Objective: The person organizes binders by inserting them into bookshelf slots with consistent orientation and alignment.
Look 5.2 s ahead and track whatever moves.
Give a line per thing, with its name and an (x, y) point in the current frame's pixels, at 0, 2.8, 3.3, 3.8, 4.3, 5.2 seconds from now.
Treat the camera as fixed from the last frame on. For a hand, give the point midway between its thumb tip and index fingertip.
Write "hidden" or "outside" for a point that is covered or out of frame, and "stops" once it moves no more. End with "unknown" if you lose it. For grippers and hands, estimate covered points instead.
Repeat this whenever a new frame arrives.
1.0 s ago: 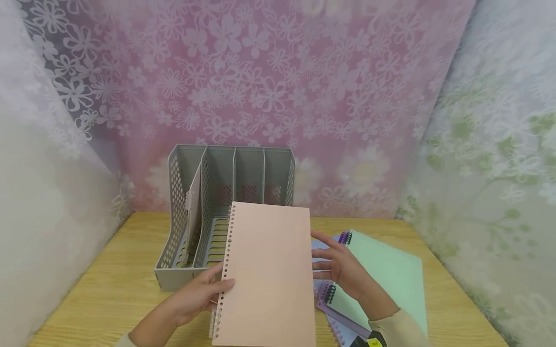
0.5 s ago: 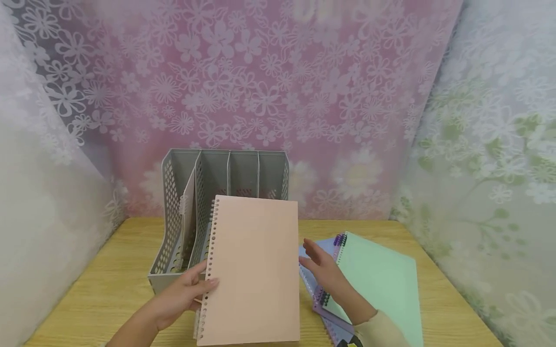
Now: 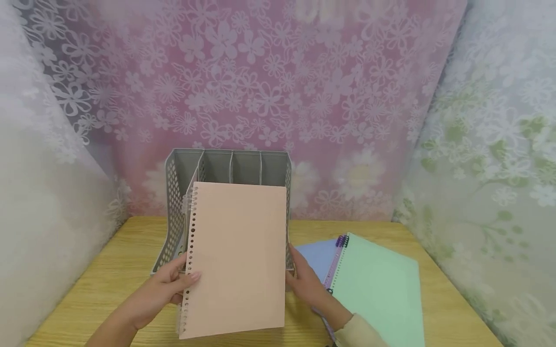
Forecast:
peach-pink ring binder notebook: (236, 256) hidden (96, 191) (125, 190) (154, 191) (179, 194)

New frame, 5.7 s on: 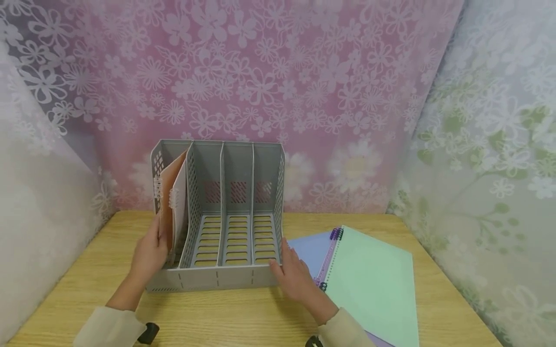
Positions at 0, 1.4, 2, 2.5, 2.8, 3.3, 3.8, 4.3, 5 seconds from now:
peach-pink ring binder notebook: (169, 196) (174, 201) (173, 204) stops
left hand: (169, 222) (183, 219) (181, 226) (180, 224) (172, 222) (178, 228) (227, 239) (270, 248) (308, 261)

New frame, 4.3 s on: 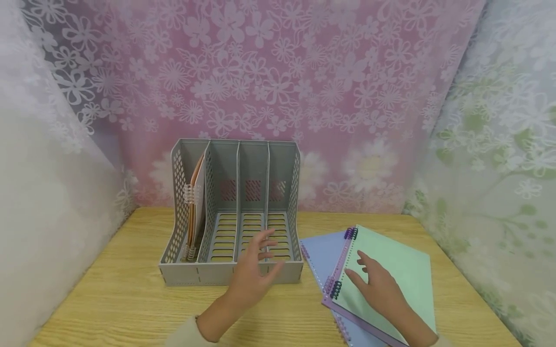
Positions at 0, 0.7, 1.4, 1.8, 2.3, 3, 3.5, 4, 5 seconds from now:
left hand: (285, 245) (323, 259) (341, 260) (344, 254) (348, 252) (350, 253) (350, 253) (348, 254) (352, 262)
right hand: (357, 259) (374, 262) (400, 266) (417, 267) (429, 269) (432, 270) unknown

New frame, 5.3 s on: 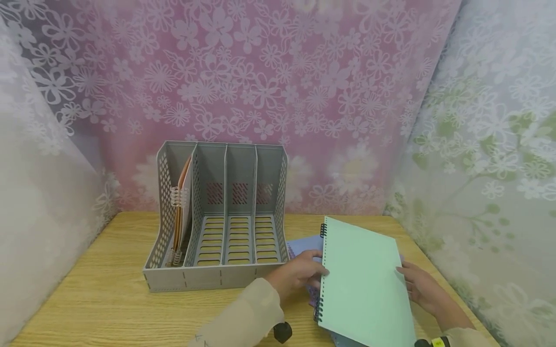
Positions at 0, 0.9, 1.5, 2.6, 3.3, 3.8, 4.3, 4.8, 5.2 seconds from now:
mint green ring binder notebook: (364, 280) (344, 281) (322, 279) (270, 280) (266, 279) (254, 273) (239, 271) (222, 263) (206, 248)
left hand: (335, 264) (310, 263) (287, 264) (236, 276) (234, 279) (224, 277) (209, 277) (189, 272) (180, 258)
right hand: (403, 262) (387, 262) (365, 257) (320, 253) (315, 252) (309, 252) (305, 241) (290, 244) (285, 242)

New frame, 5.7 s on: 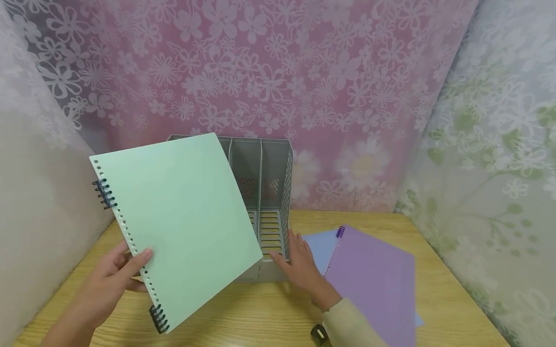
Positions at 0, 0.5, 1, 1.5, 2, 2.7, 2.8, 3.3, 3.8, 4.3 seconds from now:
mint green ring binder notebook: (178, 220) (151, 194) (152, 185) (177, 184) (186, 182) (195, 181) (197, 180) (204, 176) (212, 176) (219, 178)
left hand: (163, 244) (151, 235) (155, 231) (172, 224) (173, 215) (180, 211) (182, 208) (192, 202) (203, 196) (216, 203)

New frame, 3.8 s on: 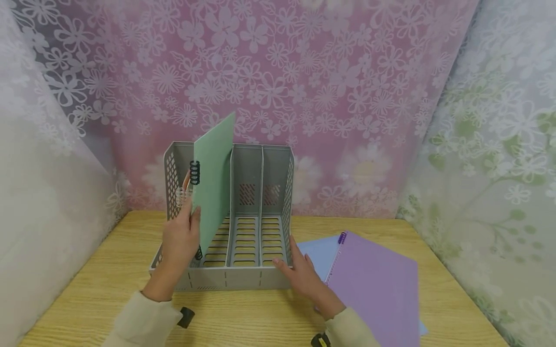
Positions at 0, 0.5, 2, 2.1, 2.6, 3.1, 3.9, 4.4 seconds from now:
mint green ring binder notebook: (214, 181) (220, 183) (224, 197) stops
left hand: (205, 201) (217, 208) (228, 225) (227, 226) (226, 225) (222, 219) (238, 235) (288, 246)
right hand: (289, 245) (289, 245) (290, 245) (290, 245) (290, 245) (307, 242) (334, 254) (347, 258)

